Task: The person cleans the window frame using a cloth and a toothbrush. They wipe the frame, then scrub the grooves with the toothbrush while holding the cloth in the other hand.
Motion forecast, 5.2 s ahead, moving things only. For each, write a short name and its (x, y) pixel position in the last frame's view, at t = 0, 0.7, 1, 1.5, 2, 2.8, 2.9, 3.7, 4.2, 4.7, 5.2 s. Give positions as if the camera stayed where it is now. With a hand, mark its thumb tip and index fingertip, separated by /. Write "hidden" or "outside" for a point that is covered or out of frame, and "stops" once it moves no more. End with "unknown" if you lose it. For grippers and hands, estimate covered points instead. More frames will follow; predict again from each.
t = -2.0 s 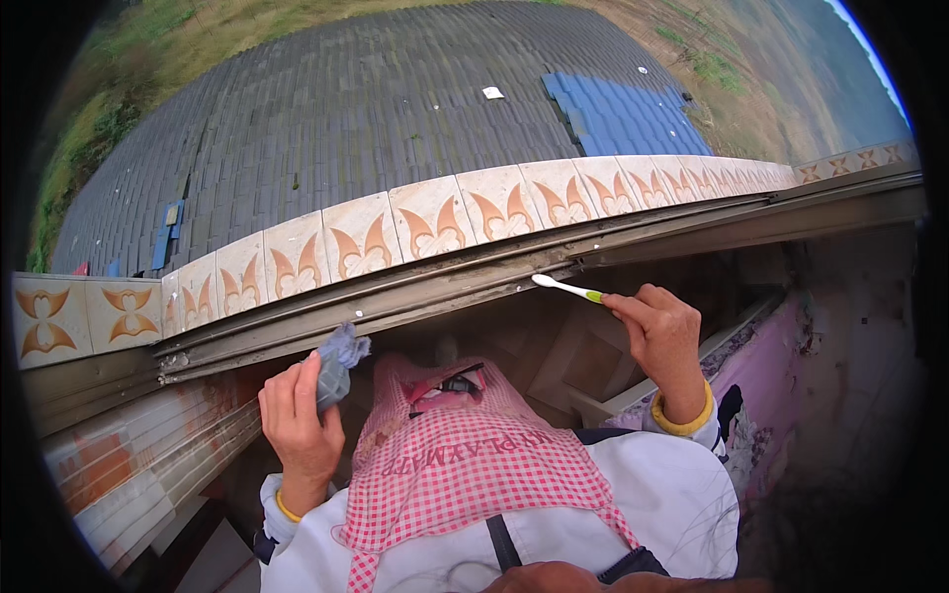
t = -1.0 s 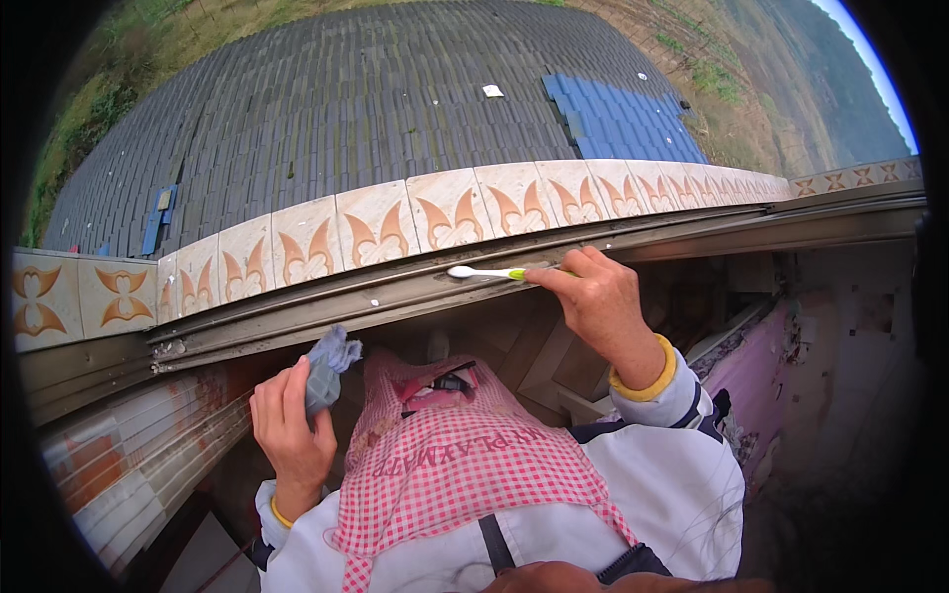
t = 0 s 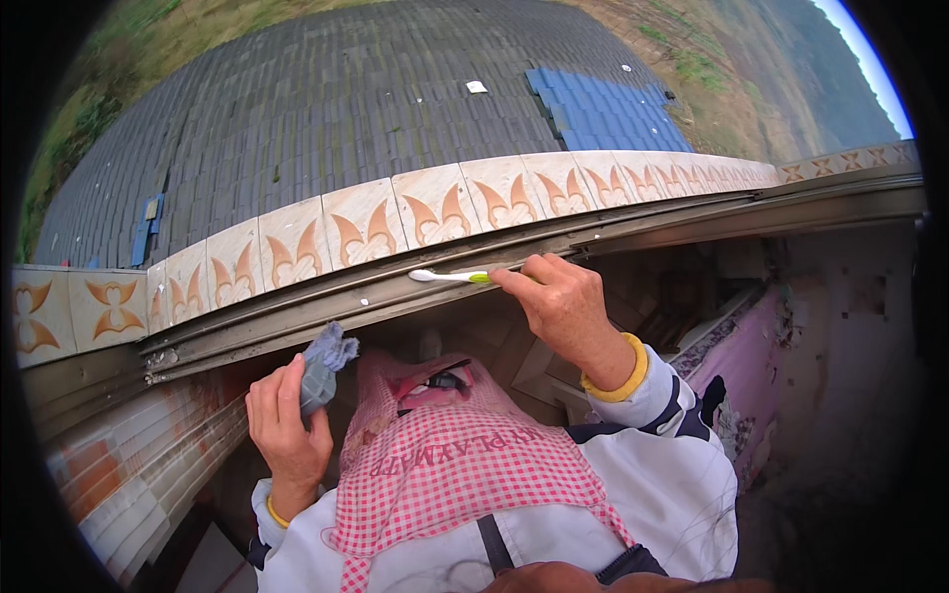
white and green toothbrush: (469, 277) (604, 278) (552, 278) (456, 263) (605, 281) hidden hidden (425, 314) (384, 333) (302, 334) (293, 316)
gray groove cleaner with blue-gray cloth: (322, 369) (325, 366) (319, 370) (329, 368) (315, 369) (292, 370) (289, 370) (242, 402) (234, 423) (243, 418) (264, 352)
right hand: (524, 288)/(510, 276) (630, 295)/(626, 279) (587, 298)/(578, 283) (507, 278)/(482, 261) (628, 310)/(623, 291) (595, 222)/(596, 224) (595, 224)/(597, 226) (460, 317)/(470, 319) (427, 351)/(429, 346) (333, 341)/(330, 331) (330, 313)/(320, 304)

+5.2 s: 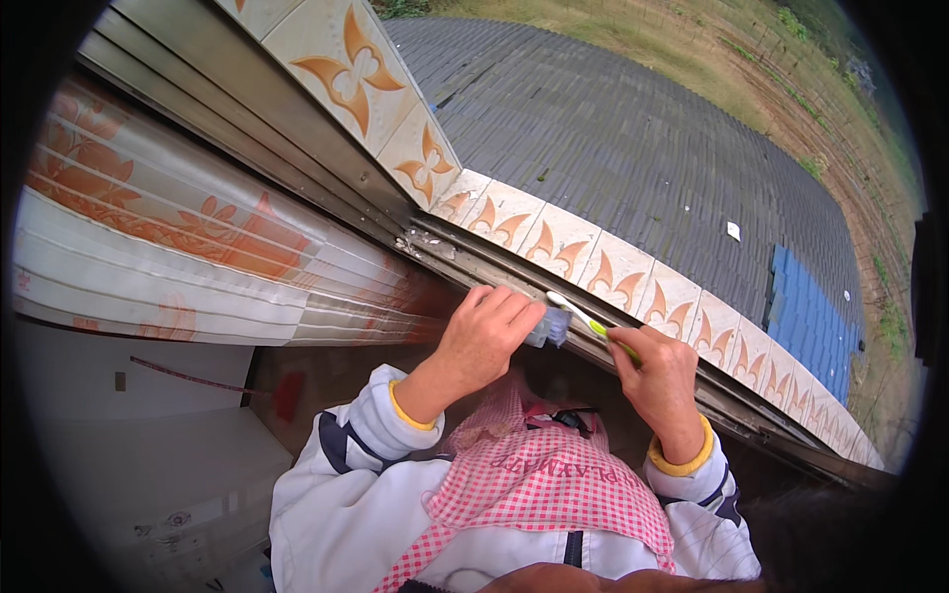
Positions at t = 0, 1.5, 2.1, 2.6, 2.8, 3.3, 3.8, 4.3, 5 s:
white and green toothbrush: (593, 325) (666, 355) (668, 350) (660, 341) (661, 346) (665, 347) (601, 328) (482, 262) (498, 282)
gray groove cleaner with blue-gray cloth: (544, 326) (533, 309) (550, 316) (524, 297) (444, 249) (481, 255) (392, 224) (385, 319) (385, 309)
left hand: (511, 330)/(537, 307) (491, 307)/(514, 288) (511, 309)/(537, 297) (487, 287)/(512, 274) (419, 242)/(443, 227) (445, 248)/(467, 233) (378, 241)/(373, 208) (393, 334)/(371, 309) (386, 326)/(372, 298)
right hand: (621, 347)/(621, 336) (680, 383)/(686, 368) (684, 380)/(691, 366) (680, 370)/(684, 356) (679, 372)/(683, 358) (683, 375)/(688, 361) (630, 357)/(629, 340) (508, 283)/(499, 271) (525, 306)/(517, 292)

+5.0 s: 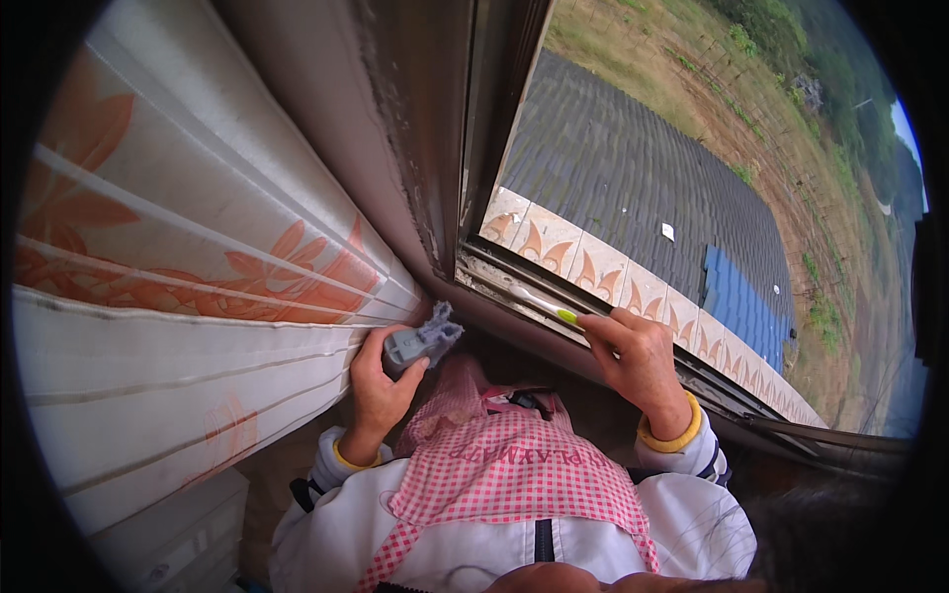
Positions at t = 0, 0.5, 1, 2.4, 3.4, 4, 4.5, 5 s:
white and green toothbrush: (562, 314) (542, 312) (559, 317) (711, 398) (659, 375) (665, 378) (676, 367) (725, 391)
gray groove cleaner with blue-gray cloth: (421, 342) (427, 354) (429, 363) (472, 324) (484, 330) (494, 327) (492, 328) (486, 331)
left hand: (423, 361)/(404, 331) (432, 373)/(409, 345) (435, 378)/(411, 352) (474, 340)/(463, 306) (486, 347)/(475, 315) (493, 344)/(486, 308) (492, 344)/(484, 309) (490, 347)/(479, 314)
right hand: (590, 336)/(584, 324) (571, 337)/(560, 324) (581, 327)/(572, 319) (717, 420)/(721, 408) (685, 396)/(685, 385) (692, 403)/(694, 389) (697, 390)/(698, 378) (740, 406)/(740, 396)

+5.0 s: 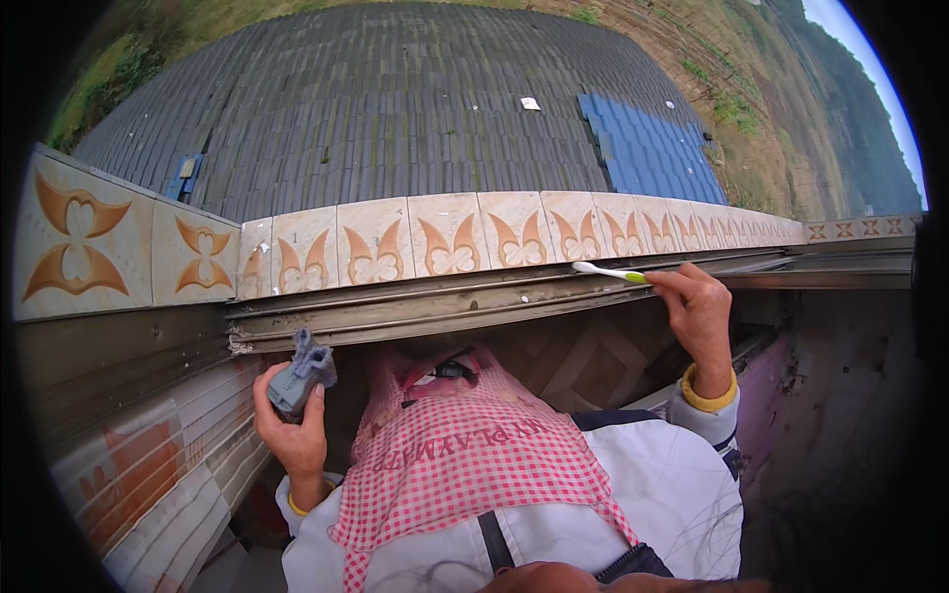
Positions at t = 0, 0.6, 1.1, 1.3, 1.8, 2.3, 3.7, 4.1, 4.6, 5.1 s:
white and green toothbrush: (626, 276) (670, 268) (602, 273) (572, 288) (626, 296) (512, 312) (529, 296) (379, 311) (506, 280) (368, 286)
gray groove cleaner with blue-gray cloth: (301, 375) (304, 377) (294, 371) (299, 362) (293, 365) (293, 367) (284, 393) (281, 410) (278, 414) (274, 421)
left hand: (315, 386)/(283, 366) (316, 390)/(284, 369) (305, 382)/(277, 361) (305, 381)/(277, 353) (302, 380)/(271, 351) (304, 383)/(272, 356) (300, 407)/(263, 389) (298, 420)/(260, 406) (295, 428)/(256, 412) (289, 433)/(253, 422)
right hand: (656, 284)/(648, 273) (689, 272)/(683, 265) (628, 286)/(622, 275) (609, 305)/(602, 292) (665, 314)/(657, 297) (564, 321)/(550, 306) (560, 300)/(548, 289) (441, 323)/(411, 308) (545, 284)/(530, 276) (415, 289)/(393, 281)

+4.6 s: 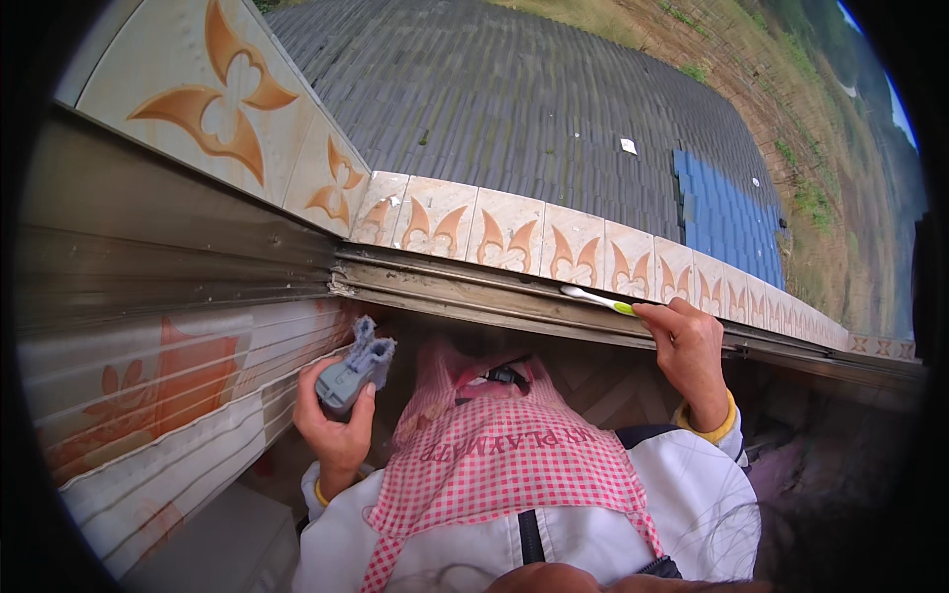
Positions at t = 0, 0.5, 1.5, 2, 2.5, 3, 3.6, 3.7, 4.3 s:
white and green toothbrush: (617, 305) (490, 272) (411, 265) (418, 255) (391, 245) (409, 263) (362, 363) (363, 365) (388, 396)
gray groove cleaner with blue-gray cloth: (354, 368) (348, 373) (350, 383) (348, 385) (345, 387) (356, 389) (403, 385) (401, 385) (387, 409)
left hand: (367, 387)/(332, 359) (358, 390)/(323, 368) (360, 402)/(324, 383) (362, 405)/(325, 386) (361, 404)/(320, 385) (368, 405)/(331, 388) (417, 412)/(381, 360) (417, 411)/(380, 358) (402, 434)/(361, 394)
right hand: (649, 319)/(639, 308) (535, 289)/(517, 275) (471, 284)/(441, 266) (462, 276)/(449, 262) (414, 260)/(411, 246) (456, 273)/(434, 258) (446, 370)/(424, 354) (450, 372)/(430, 360) (533, 369)/(531, 361)

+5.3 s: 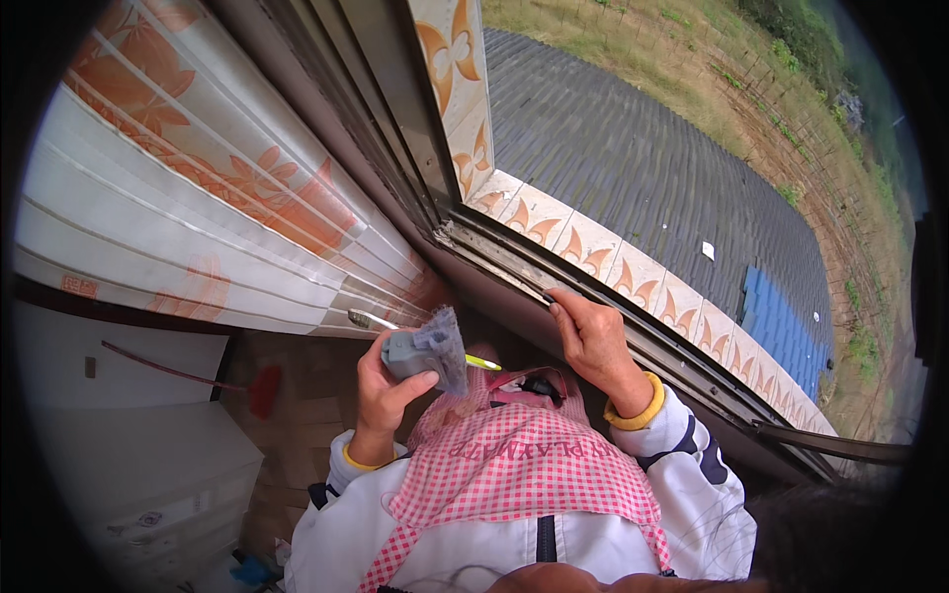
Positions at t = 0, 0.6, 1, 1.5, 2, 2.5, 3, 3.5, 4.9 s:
white and green toothbrush: (423, 341) (403, 331) (402, 326) (406, 325) (403, 332) (401, 331) (399, 329) (404, 326) (430, 325)
gray groove cleaner with blue-gray cloth: (424, 351) (406, 340) (404, 336) (408, 336) (405, 344) (403, 343) (401, 340) (407, 336) (445, 338)
thin metal tool with black handle: (525, 286) (506, 276) (503, 276) (520, 247) (506, 249) (537, 228) (503, 250) (501, 265) (501, 263)
left hand: (433, 377)/(419, 335) (411, 363)/(401, 325) (411, 357)/(401, 319) (415, 356)/(403, 317) (412, 363)/(401, 327) (411, 363)/(400, 326) (409, 361)/(398, 323) (413, 358)/(402, 320) (447, 358)/(438, 325)
right hand: (554, 310)/(551, 294) (524, 290)/(531, 300) (525, 290)/(528, 301) (551, 268)/(530, 286) (527, 263)/(523, 279) (561, 251)/(539, 267) (527, 260)/(519, 277) (526, 268)/(512, 286) (520, 273)/(513, 288)

